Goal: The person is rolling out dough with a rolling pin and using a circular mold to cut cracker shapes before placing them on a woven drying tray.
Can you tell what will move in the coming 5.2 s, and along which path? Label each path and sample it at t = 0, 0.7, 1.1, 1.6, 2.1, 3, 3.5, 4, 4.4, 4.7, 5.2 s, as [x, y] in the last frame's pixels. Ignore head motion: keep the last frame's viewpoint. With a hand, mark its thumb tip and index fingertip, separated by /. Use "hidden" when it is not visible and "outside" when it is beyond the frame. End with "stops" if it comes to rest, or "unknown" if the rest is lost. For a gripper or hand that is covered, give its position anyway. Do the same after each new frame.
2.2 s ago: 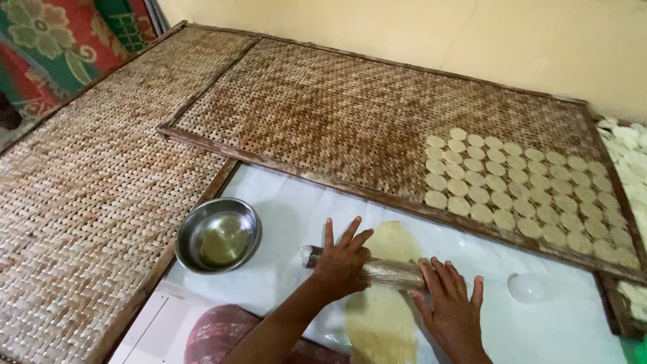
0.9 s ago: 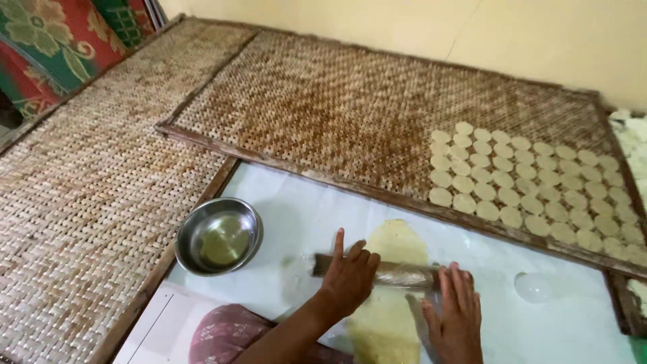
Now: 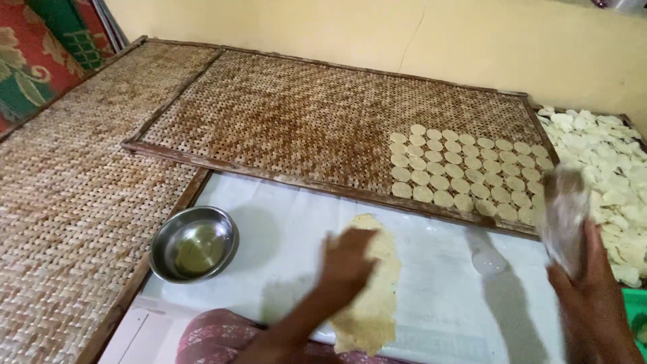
plastic-wrapped wooden rolling pin: [566, 238] [512, 255] [481, 250] stops
translucent white circular mold: [488, 263] [488, 263] [488, 263] [374, 238] [347, 233] [345, 229] [345, 231] [349, 230] [386, 219] [370, 233] [368, 235]
left hand: [378, 262]/[375, 230] [311, 231]/[317, 241] [304, 218]/[309, 213] [315, 222]/[319, 214] [311, 222]/[315, 211] [312, 228]/[316, 216] [314, 228]/[322, 220] stops
right hand: [552, 275]/[590, 222] [510, 288]/[509, 250] [505, 275]/[498, 252] [383, 253]/[373, 229] [362, 250]/[346, 226] [348, 244]/[352, 218] [362, 242]/[339, 229] [351, 241]/[356, 225] [396, 235]/[387, 208] [384, 248]/[370, 223] [380, 246]/[369, 225]

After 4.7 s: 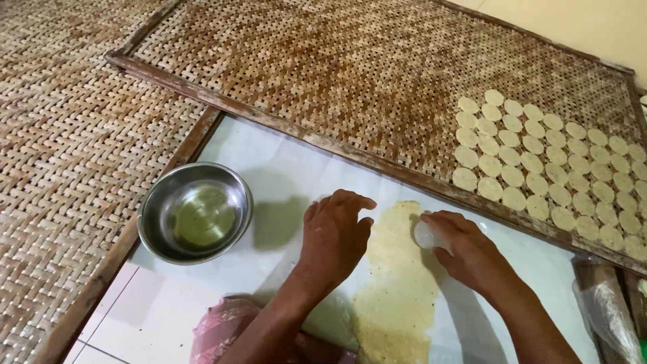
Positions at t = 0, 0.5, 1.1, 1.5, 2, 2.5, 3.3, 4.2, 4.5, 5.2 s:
translucent white circular mold: [428, 234] [420, 233] [422, 231] [421, 232] [426, 231] [408, 220] [396, 221] [453, 207] [414, 251] [387, 252]
left hand: [365, 223]/[372, 209] [364, 226]/[370, 210] [364, 232]/[371, 215] [363, 231]/[370, 217] [365, 236]/[373, 218] [363, 233]/[367, 214] [362, 229]/[370, 215] [369, 233]/[360, 226] [350, 225]/[356, 232] [365, 239]/[357, 234]
right hand: [437, 252]/[424, 216] [430, 247]/[418, 217] [426, 245]/[429, 216] [426, 251]/[418, 206] [420, 244]/[425, 217] [415, 242]/[404, 204] [399, 234]/[400, 205] [454, 224]/[459, 188] [421, 272]/[405, 229] [386, 269]/[390, 231]

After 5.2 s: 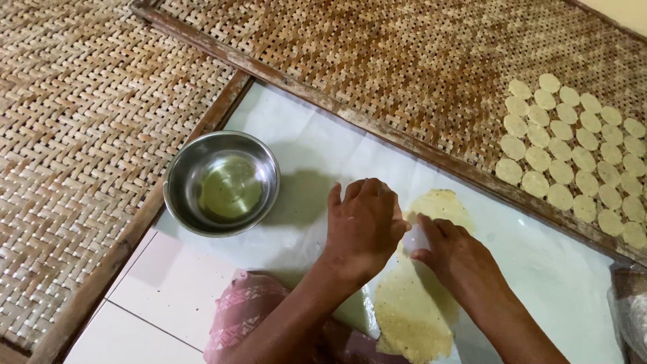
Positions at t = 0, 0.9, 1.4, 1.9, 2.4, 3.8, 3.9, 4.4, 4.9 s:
translucent white circular mold: [417, 239] [421, 240] [420, 237] [497, 248] [445, 255] [447, 256] [446, 255] [452, 249] [480, 270]
left hand: [400, 224]/[390, 218] [378, 216]/[393, 198] [394, 229]/[392, 229] [383, 213]/[387, 218] [397, 217]/[382, 216] [387, 228]/[387, 219] [387, 228]/[388, 220] [385, 229]/[386, 222] [380, 213]/[381, 219]
right hand: [414, 255]/[422, 216] [423, 256]/[413, 217] [415, 250]/[422, 220] [500, 272]/[500, 228] [451, 281]/[440, 236] [479, 284]/[437, 252] [479, 276]/[440, 245] [449, 260]/[456, 236] [486, 295]/[481, 246]

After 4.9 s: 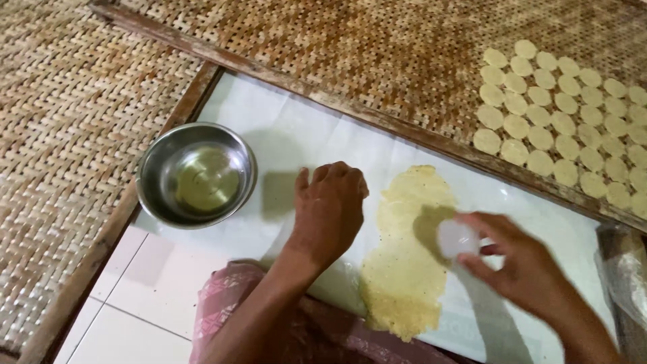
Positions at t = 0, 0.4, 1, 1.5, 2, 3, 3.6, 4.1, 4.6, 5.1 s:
translucent white circular mold: [458, 238] [402, 252] [397, 247] [394, 246] [396, 248] [450, 257] [429, 258] stops
left hand: [354, 188]/[357, 195] [369, 187]/[356, 198] [360, 195]/[356, 185] [359, 199]/[356, 194] [360, 203]/[358, 193] [363, 198]/[357, 197] [371, 202]/[360, 202] [369, 207]/[362, 204] [370, 208]/[361, 206] [365, 210]/[358, 207]
right hand: [465, 262]/[458, 215] [408, 276]/[395, 235] [396, 269]/[402, 225] [387, 265]/[405, 224] [436, 267]/[385, 236] [457, 285]/[445, 238] [444, 287]/[426, 238] [461, 284]/[420, 244] [427, 271]/[441, 229] [426, 274]/[435, 234]

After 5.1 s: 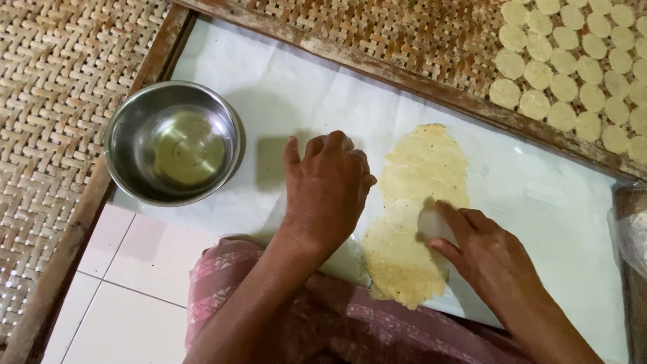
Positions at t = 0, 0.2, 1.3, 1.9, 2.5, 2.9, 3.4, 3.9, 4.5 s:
translucent white circular mold: [435, 225] [440, 224] hidden [515, 223] stops
yellow dough scrap strip: hidden hidden hidden [451, 129] [505, 193] [471, 176] [473, 203] [470, 233] [464, 249]
right hand: [430, 245]/[442, 201] [432, 237]/[444, 207] [445, 129]/[422, 121] [464, 126]/[461, 113] [534, 198]/[519, 184] [481, 181]/[470, 162] [491, 215]/[486, 210] [506, 247]/[504, 249] [482, 261]/[483, 248]

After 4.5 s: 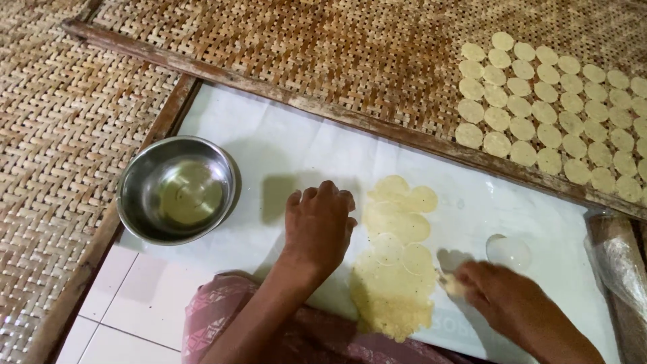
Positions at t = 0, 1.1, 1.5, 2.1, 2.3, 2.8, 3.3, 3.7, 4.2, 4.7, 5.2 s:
yellow dough scrap strip: [451, 284] [392, 327] stops
left hand: [345, 222]/[346, 210] [355, 204]/[377, 175] [360, 215]/[365, 199] [355, 205]/[352, 206] [348, 224]/[353, 224] [348, 234]/[349, 237] [371, 326]/[377, 320] [363, 310]/[371, 303] [348, 310]/[365, 280] [361, 213]/[369, 199] [359, 212]/[367, 200]
right hand: [469, 295]/[469, 282] [401, 318]/[395, 321] [418, 331]/[399, 307] [422, 325]/[408, 299] [427, 311]/[412, 300] [434, 325]/[415, 295] [467, 316]/[449, 283] [475, 313]/[458, 278] [468, 273]/[448, 247] [423, 227]/[391, 208] [423, 223]/[397, 213]

